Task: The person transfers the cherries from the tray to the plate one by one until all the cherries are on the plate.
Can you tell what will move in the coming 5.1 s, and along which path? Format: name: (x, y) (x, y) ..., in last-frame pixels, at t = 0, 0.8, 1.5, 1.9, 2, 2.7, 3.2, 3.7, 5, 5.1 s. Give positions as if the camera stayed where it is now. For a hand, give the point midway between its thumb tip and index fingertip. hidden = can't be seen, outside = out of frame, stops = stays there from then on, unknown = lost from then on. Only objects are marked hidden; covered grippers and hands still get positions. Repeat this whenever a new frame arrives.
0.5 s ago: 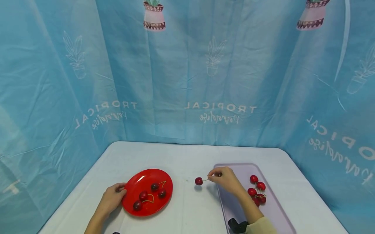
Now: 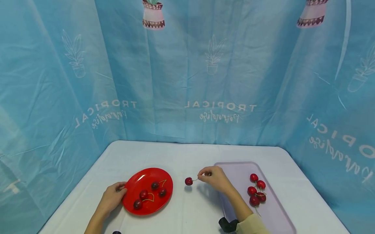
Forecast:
dark red cherry: (189, 181) (175, 182) (165, 188) stops
right hand: (199, 177) (185, 177) (176, 185) (181, 181) (183, 181) (198, 182) (204, 182) (209, 183) (222, 186) (222, 186)

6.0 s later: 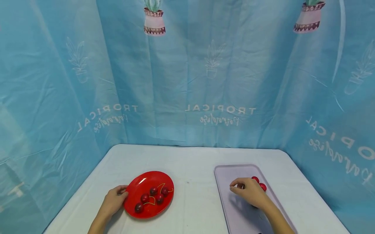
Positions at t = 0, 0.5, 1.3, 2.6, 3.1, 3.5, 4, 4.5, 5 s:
pair of bright red cherries: (262, 187) (262, 187) (262, 187) (262, 187) (258, 192) (256, 191) (254, 191) (246, 185) (235, 183)
right hand: (232, 188) (241, 185) (259, 189) (267, 199) (268, 201) (266, 199) (264, 194) (255, 186) (244, 183)

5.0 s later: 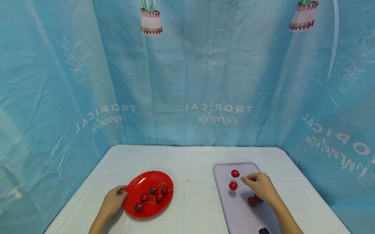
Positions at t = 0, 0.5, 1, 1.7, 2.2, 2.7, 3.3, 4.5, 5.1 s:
pair of bright red cherries: (234, 180) (224, 180) (217, 181) (207, 182) (199, 183) (190, 183) (182, 183) (161, 195) (155, 196)
right hand: (243, 180) (232, 179) (224, 179) (215, 180) (207, 181) (198, 181) (189, 180) (169, 189) (165, 193)

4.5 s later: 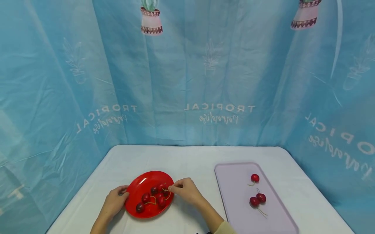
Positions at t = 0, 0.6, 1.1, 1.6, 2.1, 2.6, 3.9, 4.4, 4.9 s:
right hand: (170, 189) (166, 193) (176, 187) (185, 185) (193, 184) (200, 183) (225, 178) (234, 177) (241, 179)

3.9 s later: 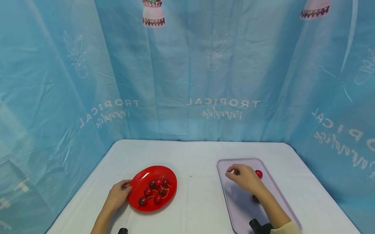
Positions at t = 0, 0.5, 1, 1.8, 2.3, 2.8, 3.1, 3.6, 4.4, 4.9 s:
dark red cherry: (264, 195) (264, 195) (264, 195) (264, 195) (264, 195) (267, 196) (266, 194) (251, 185) (230, 181) (221, 181)
right hand: (228, 174) (237, 173) (244, 175) (259, 182) (262, 187) (263, 191) (262, 188) (252, 179) (231, 175) (222, 176)

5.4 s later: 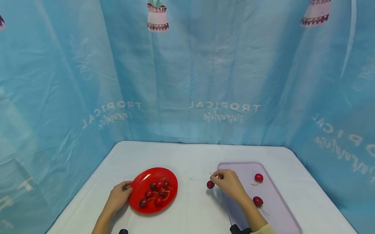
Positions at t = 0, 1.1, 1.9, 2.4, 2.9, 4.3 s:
dark red cherry: (210, 185) (186, 180) (174, 185) (169, 189) stops
right hand: (212, 179) (190, 174) (176, 178) (172, 182) (176, 179) (202, 186)

